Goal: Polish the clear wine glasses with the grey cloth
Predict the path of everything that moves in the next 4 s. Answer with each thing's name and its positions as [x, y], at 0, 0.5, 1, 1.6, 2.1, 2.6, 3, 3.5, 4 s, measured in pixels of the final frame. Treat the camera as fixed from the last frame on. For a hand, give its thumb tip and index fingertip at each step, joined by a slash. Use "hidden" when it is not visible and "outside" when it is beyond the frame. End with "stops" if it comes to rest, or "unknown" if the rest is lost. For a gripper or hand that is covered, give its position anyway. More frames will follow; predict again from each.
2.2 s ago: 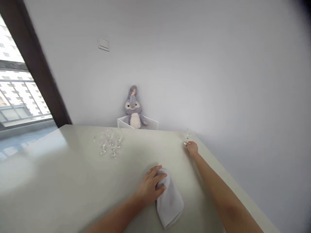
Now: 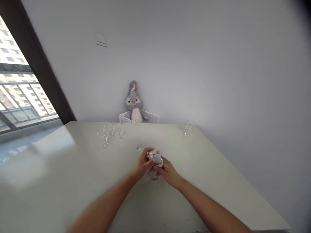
grey cloth: [155, 164] [155, 169] [156, 176] [155, 172] [161, 171] [162, 169] [162, 170] [158, 175] [164, 166]
clear wine glass: [150, 155] [150, 158] [151, 157] [151, 160] [155, 156] [155, 156] [154, 157] [152, 159] [158, 152]
left hand: [156, 159]/[154, 150] [152, 155]/[157, 153] [153, 158]/[156, 152] [152, 155]/[156, 153] [155, 158]/[157, 152] [157, 164]/[157, 151] [157, 164]/[157, 152] [154, 158]/[155, 157] [149, 157]/[152, 149]
right hand: [155, 166]/[152, 167] [153, 171]/[153, 172] [154, 168]/[155, 172] [154, 171]/[156, 177] [162, 162]/[158, 168] [162, 159]/[159, 162] [162, 159]/[160, 162] [156, 169]/[156, 173] [163, 154]/[159, 157]

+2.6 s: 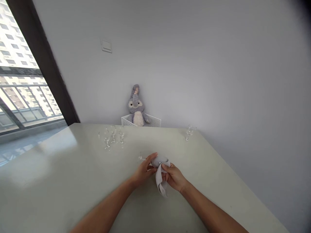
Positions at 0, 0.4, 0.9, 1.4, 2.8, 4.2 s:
grey cloth: [161, 175] [161, 176] [158, 181] [163, 171] [160, 161] [161, 163]
left hand: [157, 169]/[157, 156] [157, 169]/[157, 157] [154, 163]/[155, 162] [149, 161]/[153, 153] [150, 165]/[150, 165] [160, 170]/[156, 152]
right hand: [162, 165]/[159, 167] [162, 164]/[159, 168] [156, 174]/[156, 178] [163, 159]/[159, 162] [159, 168]/[154, 159] [157, 166]/[155, 162]

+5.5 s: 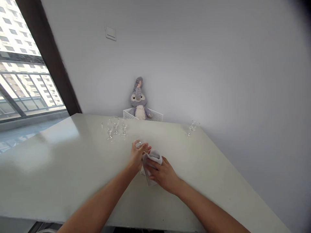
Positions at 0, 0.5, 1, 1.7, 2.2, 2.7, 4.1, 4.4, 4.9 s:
grey cloth: [152, 165] [160, 159] [150, 186] [150, 186] [150, 186] [150, 186] [164, 163] [163, 165] [159, 154]
clear wine glass: [142, 149] [143, 145] [149, 152] [195, 135] [199, 133] stops
left hand: [147, 144]/[140, 140] [144, 141]/[144, 141] [155, 154]/[141, 142] [163, 167]/[164, 156] [159, 164]/[162, 158] [153, 152]/[155, 151] [162, 150]/[159, 148] [162, 146]/[161, 148] [147, 135]/[146, 139]
right hand: [151, 174]/[146, 165] [161, 159]/[159, 152] [160, 162]/[158, 153] [188, 141]/[187, 144] [194, 137]/[193, 138] unknown

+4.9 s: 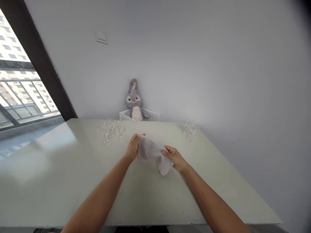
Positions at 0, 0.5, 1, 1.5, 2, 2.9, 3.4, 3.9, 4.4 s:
grey cloth: [155, 153] [156, 153] [156, 152] [152, 165] [156, 171] [164, 166] [153, 167] [163, 167] [159, 160]
clear wine glass: [121, 130] [121, 130] [121, 130] [121, 130] [121, 130] [136, 130] [152, 145] [156, 148] [152, 145]
left hand: [142, 135]/[142, 139] [139, 138]/[139, 139] [138, 136]/[137, 139] [150, 142]/[149, 144] [149, 142]/[147, 143] [132, 128]/[134, 130] [156, 150]/[152, 141] [158, 155]/[157, 143] [154, 151]/[153, 140]
right hand: [163, 152]/[161, 151] [165, 151]/[164, 152] [165, 157]/[168, 157] [159, 158]/[155, 152] [159, 158]/[157, 158] [167, 149]/[169, 147] [158, 156]/[154, 147] [162, 155]/[157, 149] [164, 150]/[159, 147]

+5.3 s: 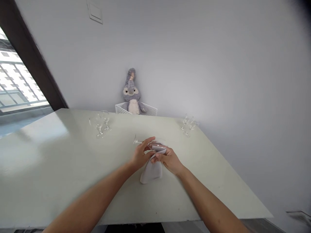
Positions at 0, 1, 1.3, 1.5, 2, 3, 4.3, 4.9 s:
grey cloth: [153, 168] [158, 159] [161, 161] [162, 161] [155, 162] [152, 158] [158, 164] [155, 162]
clear wine glass: [152, 146] [155, 143] [154, 143] [154, 144] [152, 144] [151, 146] [156, 152] [154, 152]
left hand: [155, 151]/[153, 139] [154, 145]/[154, 138] [156, 148]/[155, 138] [155, 148]/[154, 139] [154, 148]/[152, 137] [150, 142]/[154, 140] [152, 156]/[147, 162] [151, 156]/[144, 158]
right hand: [158, 153]/[153, 146] [168, 143]/[167, 135] [165, 143]/[166, 141] [169, 141]/[169, 141] [158, 154]/[154, 151] [154, 156]/[152, 156] [162, 159]/[159, 160] [158, 163]/[158, 166]

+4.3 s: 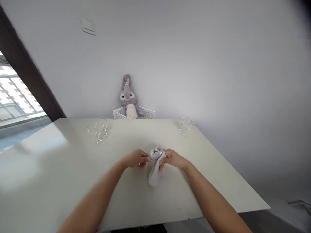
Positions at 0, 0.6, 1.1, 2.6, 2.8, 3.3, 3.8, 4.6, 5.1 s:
grey cloth: [156, 166] [154, 165] [156, 153] [156, 155] [155, 158] [158, 156] [156, 168] [159, 162] [153, 173]
clear wine glass: [153, 155] [152, 155] [151, 154] [156, 147] [156, 145] [154, 145] [151, 153] [148, 150] [146, 151]
left hand: [151, 159]/[146, 165] [150, 159]/[144, 162] [146, 156]/[146, 161] [154, 154]/[153, 154] [156, 157]/[156, 151] [154, 157]/[156, 156] [150, 154]/[153, 144] [150, 151]/[149, 144] [141, 153]/[149, 144]
right hand: [160, 161]/[158, 163] [156, 166]/[157, 168] [161, 154]/[155, 155] [164, 147]/[155, 146] [158, 152]/[156, 146] [157, 149]/[157, 150] [154, 158]/[151, 162] [152, 160]/[154, 161] [152, 164]/[151, 165]

